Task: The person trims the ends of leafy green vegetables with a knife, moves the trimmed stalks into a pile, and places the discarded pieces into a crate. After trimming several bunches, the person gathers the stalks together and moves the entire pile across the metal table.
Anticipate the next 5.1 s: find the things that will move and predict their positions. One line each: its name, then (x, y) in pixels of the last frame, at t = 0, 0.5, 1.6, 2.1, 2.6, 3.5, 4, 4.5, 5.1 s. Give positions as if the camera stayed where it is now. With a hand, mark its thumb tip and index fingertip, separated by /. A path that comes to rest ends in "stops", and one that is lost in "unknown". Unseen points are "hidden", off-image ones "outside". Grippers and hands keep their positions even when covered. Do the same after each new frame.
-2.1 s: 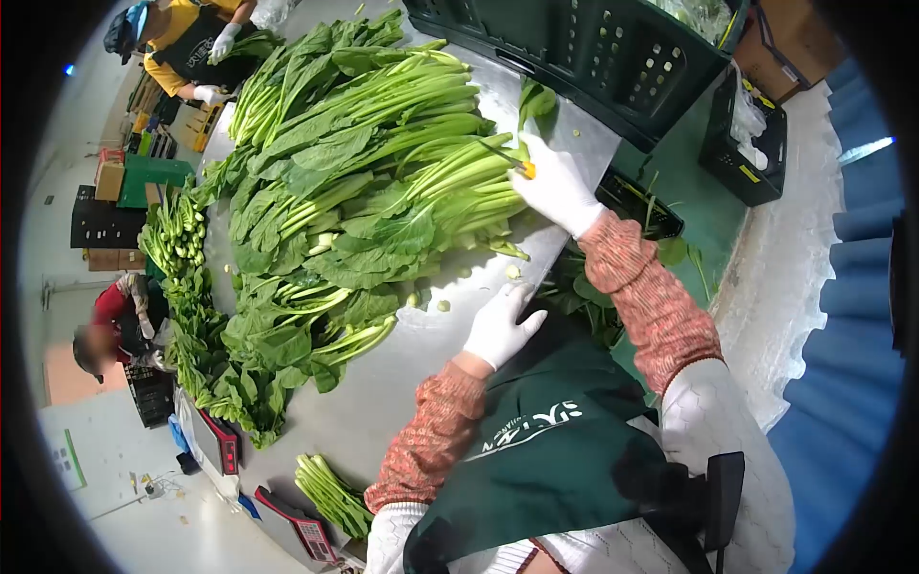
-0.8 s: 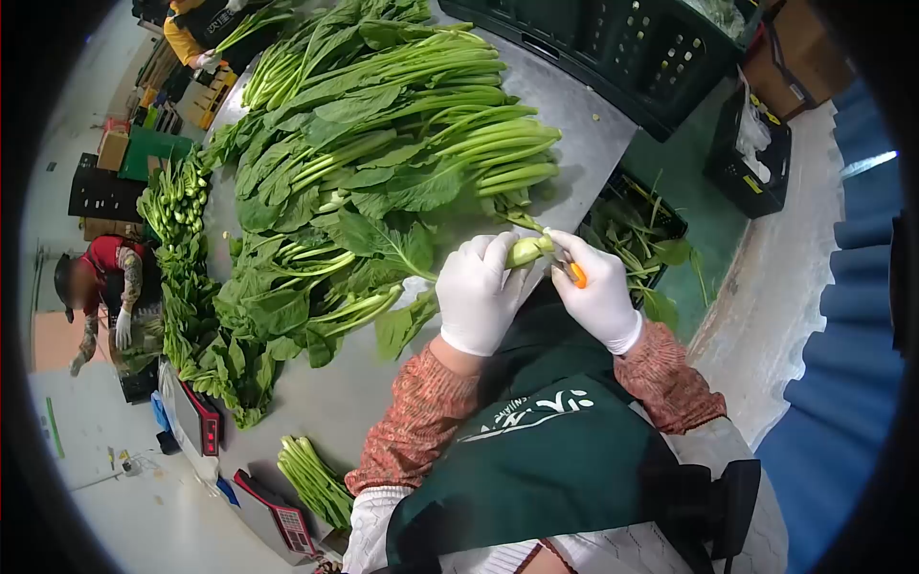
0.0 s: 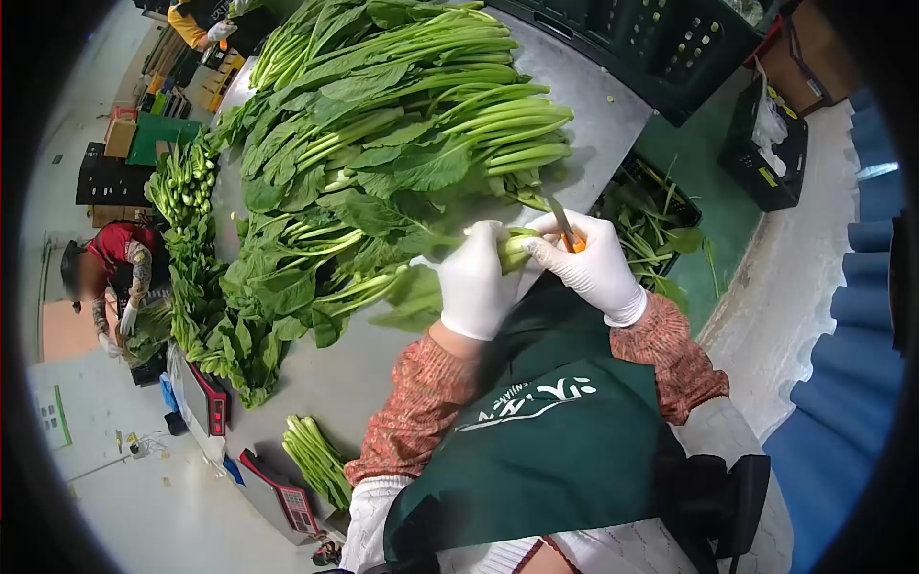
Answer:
orange-handled knife: (567, 232) (582, 256) (574, 189) (556, 239) (566, 226) (598, 196) (570, 204) (687, 195) (589, 175)
bunch of leafy green stalks: (459, 258) (479, 259) (420, 238) (432, 227) (440, 219) (340, 286) (345, 269) (270, 306) (309, 287)
long-stemmed green leaf: hidden hidden hidden hidden hidden (412, 251) (436, 235) (586, 225) hidden
left hand: (518, 258)/(502, 234) (544, 285)/(533, 247) (497, 243)/(496, 195) (487, 252)/(498, 197) (511, 243)/(512, 189) (212, 313)/(221, 302) (240, 274)/(249, 262) (279, 280)/(272, 279) (327, 265)/(318, 255)
right hand: (528, 244)/(531, 232) (550, 274)/(533, 233) (529, 198)/(538, 202) (539, 230)/(535, 191) (547, 200)/(553, 164) (588, 198)/(583, 186) (530, 224)/(520, 158) (663, 209)/(662, 201) (567, 179)/(563, 164)

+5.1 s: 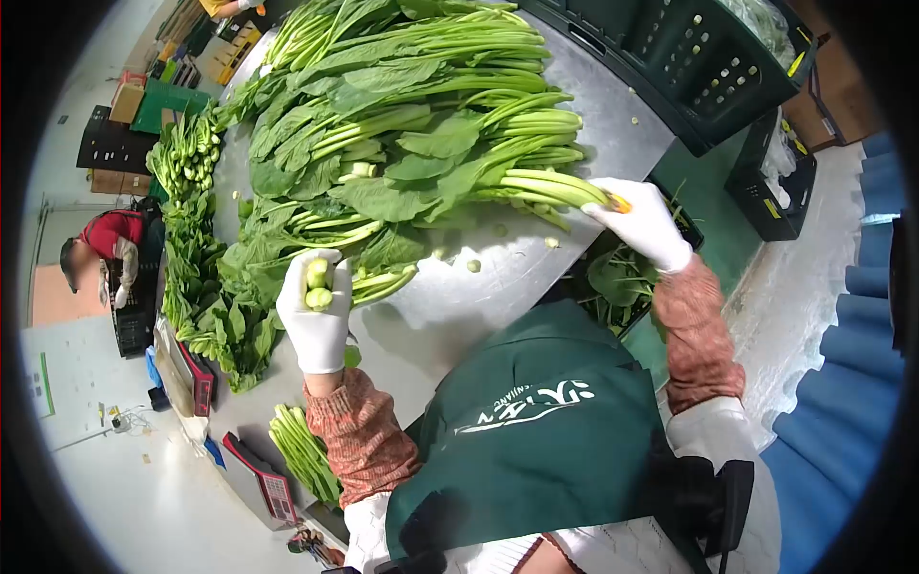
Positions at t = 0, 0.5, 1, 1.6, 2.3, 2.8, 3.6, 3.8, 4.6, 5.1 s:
orange-handled knife: (616, 202) (608, 252) (568, 259) (620, 223) (547, 271) (613, 240) (547, 265) (548, 258) (521, 267) (558, 249)
bunch of leafy green stalks: (322, 290) (417, 279) (444, 280) (348, 288) (317, 337) (317, 345) (307, 414) (336, 387) stops
green leaf with curved stem: hidden hidden hidden (532, 249) (515, 294) hidden hidden hidden hidden hidden
small leafy green stalk: hidden hidden hidden hidden hidden hidden hidden hidden (404, 281) (438, 278)
left hand: (342, 268)/(334, 257) (527, 280)/(541, 228) (515, 266)/(510, 226) (242, 291)/(242, 236) (230, 393)/(219, 369) (231, 402)/(220, 382) (251, 401)/(249, 391) (336, 366)/(311, 374) (437, 277)/(427, 260) (484, 267)/(466, 253)
right hand: (594, 204)/(591, 187) (582, 229)/(572, 247) (558, 255)/(554, 213) (602, 221)/(596, 227) (541, 275)/(540, 263) (596, 239)/(591, 225) (548, 271)/(532, 252) (549, 267)/(530, 238) (515, 272)/(498, 248) (540, 248)/(533, 237)

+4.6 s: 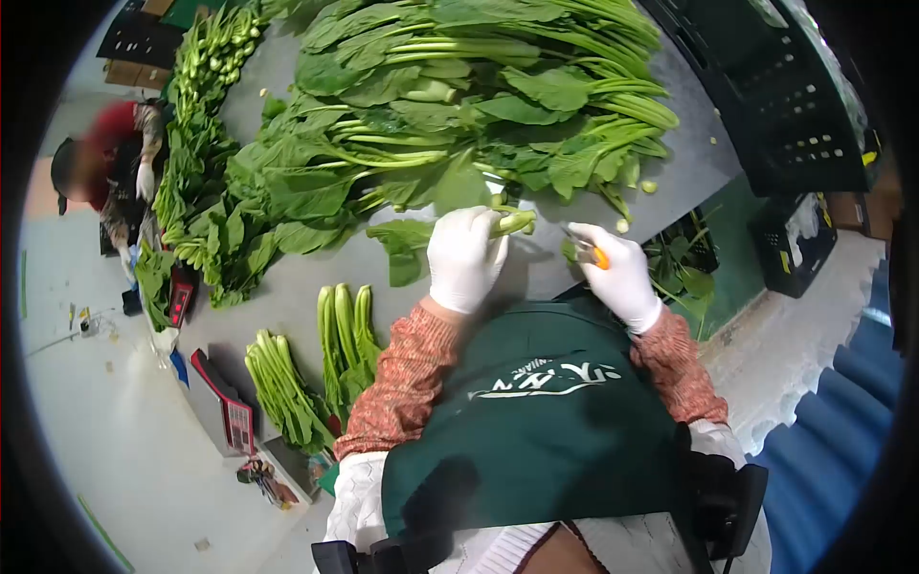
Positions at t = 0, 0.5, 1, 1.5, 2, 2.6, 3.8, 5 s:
orange-handled knife: (595, 254) (629, 245) (690, 237) (614, 228) (693, 225) (497, 177) (628, 253) (673, 126)
small leafy green stalk: (459, 232) (520, 245) (463, 215) (414, 177) (415, 245) (297, 296) (306, 338) (306, 338)
broad green leaf: hidden hidden (499, 283) (499, 283) (499, 283) (499, 283) (558, 291) hidden
slender leafy green shoot: hidden hidden hidden (459, 225) (575, 239) (613, 209) hidden hidden
small leafy green sprig: hidden hidden hidden hidden (337, 230) (340, 223) (497, 239) hidden
left hand: (498, 237)/(495, 216) (567, 246)/(559, 225) (486, 224)/(479, 200) (424, 177)/(419, 163) (436, 238)/(419, 198) (307, 278)/(292, 261) (351, 297)/(328, 281) (427, 251)/(406, 218)
right hand: (585, 257)/(576, 227) (611, 238)/(606, 224) (664, 216)/(659, 215) (584, 220)/(581, 208) (674, 219)/(684, 211) (447, 193)/(439, 180) (579, 253)/(580, 246) (663, 132)/(667, 102)

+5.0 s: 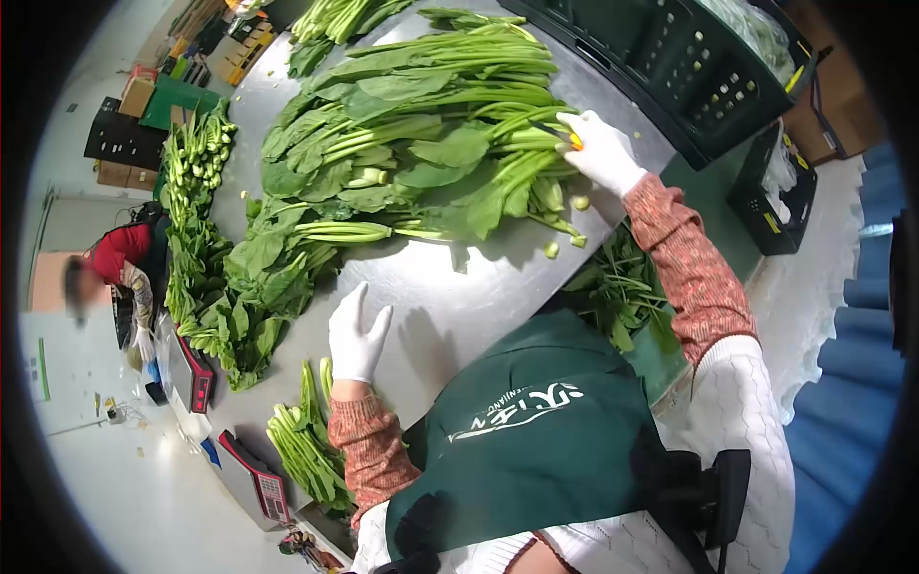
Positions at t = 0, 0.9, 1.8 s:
orange-handled knife: (574, 141) (581, 266) (686, 241)
thick leafy green stalk: (495, 151) (423, 234) (351, 388)
left hand: (387, 310)/(365, 287) (547, 273)/(544, 201) (455, 308)/(445, 271)
right hand: (566, 150)/(562, 121) (566, 223)/(555, 250) (672, 238)/(681, 230)

